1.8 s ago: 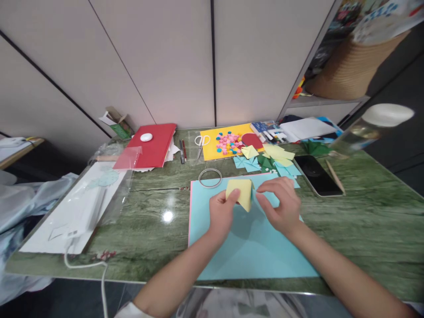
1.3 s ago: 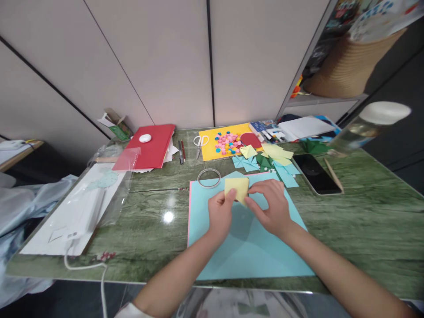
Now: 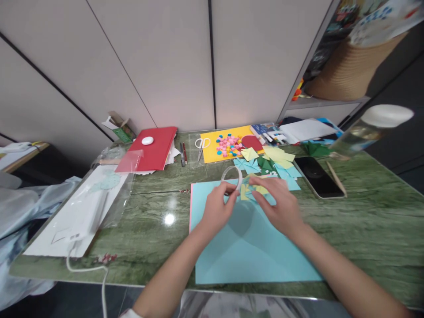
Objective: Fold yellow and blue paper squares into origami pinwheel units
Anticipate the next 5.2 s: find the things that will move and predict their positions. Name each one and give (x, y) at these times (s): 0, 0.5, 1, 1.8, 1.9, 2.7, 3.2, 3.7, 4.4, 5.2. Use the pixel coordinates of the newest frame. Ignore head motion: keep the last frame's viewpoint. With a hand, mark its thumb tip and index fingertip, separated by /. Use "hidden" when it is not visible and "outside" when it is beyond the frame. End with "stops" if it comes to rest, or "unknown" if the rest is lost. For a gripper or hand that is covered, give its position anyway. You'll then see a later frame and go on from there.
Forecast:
folded yellow paper unit: (259, 188) (259, 188) (259, 188) (259, 188) (259, 188) (259, 180) (264, 182) (234, 191) (226, 184) (226, 185)
thin roll of tape: (231, 180) (236, 183) (235, 186) (232, 187) (238, 191) (229, 194) (228, 190) stops
left hand: (239, 193)/(240, 191) (247, 199)/(248, 193) (247, 200)/(249, 194) (247, 206)/(249, 204) (251, 210)/(253, 208) (235, 195)/(233, 190) (249, 197)/(262, 206) (238, 191)/(240, 188) (236, 189)/(232, 183) (234, 189)/(231, 184)
right hand: (259, 193)/(255, 179) (253, 194)/(252, 189) (260, 190)/(251, 187) (256, 193)/(257, 196) (263, 185)/(263, 187) (272, 183)/(271, 177) (271, 192)/(270, 195) (253, 209)/(248, 203) (249, 210)/(240, 186) (247, 210)/(239, 185)

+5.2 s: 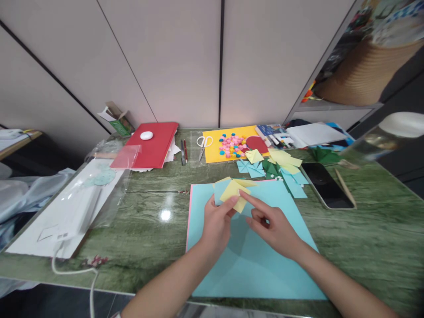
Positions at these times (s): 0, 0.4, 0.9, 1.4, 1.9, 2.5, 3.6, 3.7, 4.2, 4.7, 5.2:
folded yellow paper unit: (236, 195) (237, 195) (237, 196) (237, 196) (237, 197) (246, 199) (239, 199) (240, 200) (240, 201) (239, 200) (248, 200)
left hand: (241, 197)/(237, 190) (242, 197)/(239, 193) (242, 197)/(240, 193) (242, 197)/(238, 190) (241, 197)/(239, 190) (248, 200)/(246, 192) (247, 203)/(236, 191) (246, 203)/(237, 191) (247, 203)/(238, 190) (246, 202)/(238, 191) (239, 190)/(245, 189)
right hand: (253, 219)/(244, 191) (253, 218)/(243, 192) (253, 216)/(243, 193) (255, 213)/(244, 192) (253, 214)/(243, 193) (272, 199)/(301, 177) (256, 224)/(246, 221) (257, 222)/(246, 219) (253, 221)/(247, 220) (253, 217)/(246, 219) (268, 197)/(290, 170)

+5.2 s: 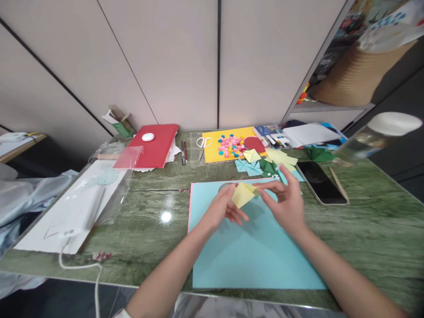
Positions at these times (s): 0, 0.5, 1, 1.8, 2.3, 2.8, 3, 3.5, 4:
folded yellow paper unit: (244, 194) (240, 214) (244, 208) (242, 196) (244, 191) stops
left hand: (236, 186)/(242, 186) (247, 201)/(247, 199) (244, 195)/(243, 192) (234, 191)/(234, 183) (238, 191)/(237, 186) (237, 191)/(237, 186) (237, 191)/(236, 186) (237, 191)/(235, 186) (234, 190)/(232, 186)
right hand: (263, 191)/(281, 166) (257, 196)/(267, 166) (264, 194)/(247, 191) (249, 213)/(239, 192) (250, 204)/(238, 191) stops

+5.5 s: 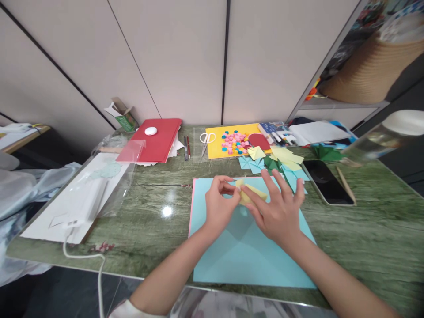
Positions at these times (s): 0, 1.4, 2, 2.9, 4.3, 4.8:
folded yellow paper unit: (250, 194) (249, 212) (257, 220) (254, 218) stops
left hand: (241, 189)/(236, 182) (253, 198)/(252, 191) (257, 205)/(256, 196) (254, 207)/(254, 194) (250, 202)/(253, 193) (250, 203)/(254, 194)
right hand: (251, 203)/(246, 186) (257, 193)/(254, 197) (257, 198)/(258, 202) (259, 201)/(259, 203) (258, 203)/(251, 200) (261, 197)/(255, 198)

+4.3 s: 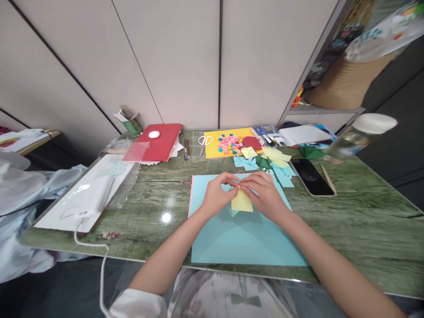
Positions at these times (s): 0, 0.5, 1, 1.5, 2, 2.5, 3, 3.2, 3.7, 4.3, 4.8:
folded yellow paper unit: (242, 200) (243, 200) (243, 198) (242, 195) (247, 182) (236, 185) (232, 185) stops
left hand: (240, 188)/(242, 181) (240, 189)/(243, 181) (241, 189)/(242, 184) (239, 185)/(240, 181) (240, 184)/(240, 200) (236, 184)/(237, 183) (237, 184)/(235, 185) (237, 184)/(235, 184) (240, 185)/(238, 185) (235, 184)/(238, 188) (235, 183)/(236, 190)
right hand: (246, 189)/(241, 187) (249, 184)/(244, 186) (273, 166)/(268, 158) (253, 180)/(252, 184) (265, 176)/(261, 173) (256, 184)/(254, 183) (253, 187)/(249, 183) (249, 190)/(245, 186) (247, 192)/(241, 191) (246, 191)/(240, 189) (248, 189)/(243, 186)

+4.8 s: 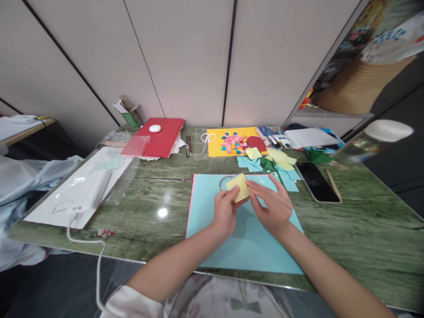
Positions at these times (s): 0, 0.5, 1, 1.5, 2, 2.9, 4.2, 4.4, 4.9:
folded yellow paper unit: (238, 186) (238, 185) (237, 184) (237, 183) (235, 183) (240, 182) (234, 177) (231, 177) (240, 184)
left hand: (243, 186)/(242, 193) (240, 183)/(243, 188) (240, 183)/(243, 186) (244, 185)/(245, 189) (245, 186)/(242, 195) (253, 190)/(248, 201) (242, 186)/(239, 191) (241, 181)/(241, 183) (242, 182)/(243, 179)
right hand: (256, 193)/(251, 190) (264, 189)/(261, 182) (259, 187)/(256, 184) (258, 192)/(253, 186) (252, 192)/(249, 188) (255, 190)/(251, 190) (245, 196)/(240, 186) (242, 203)/(236, 196) (256, 191)/(259, 186)

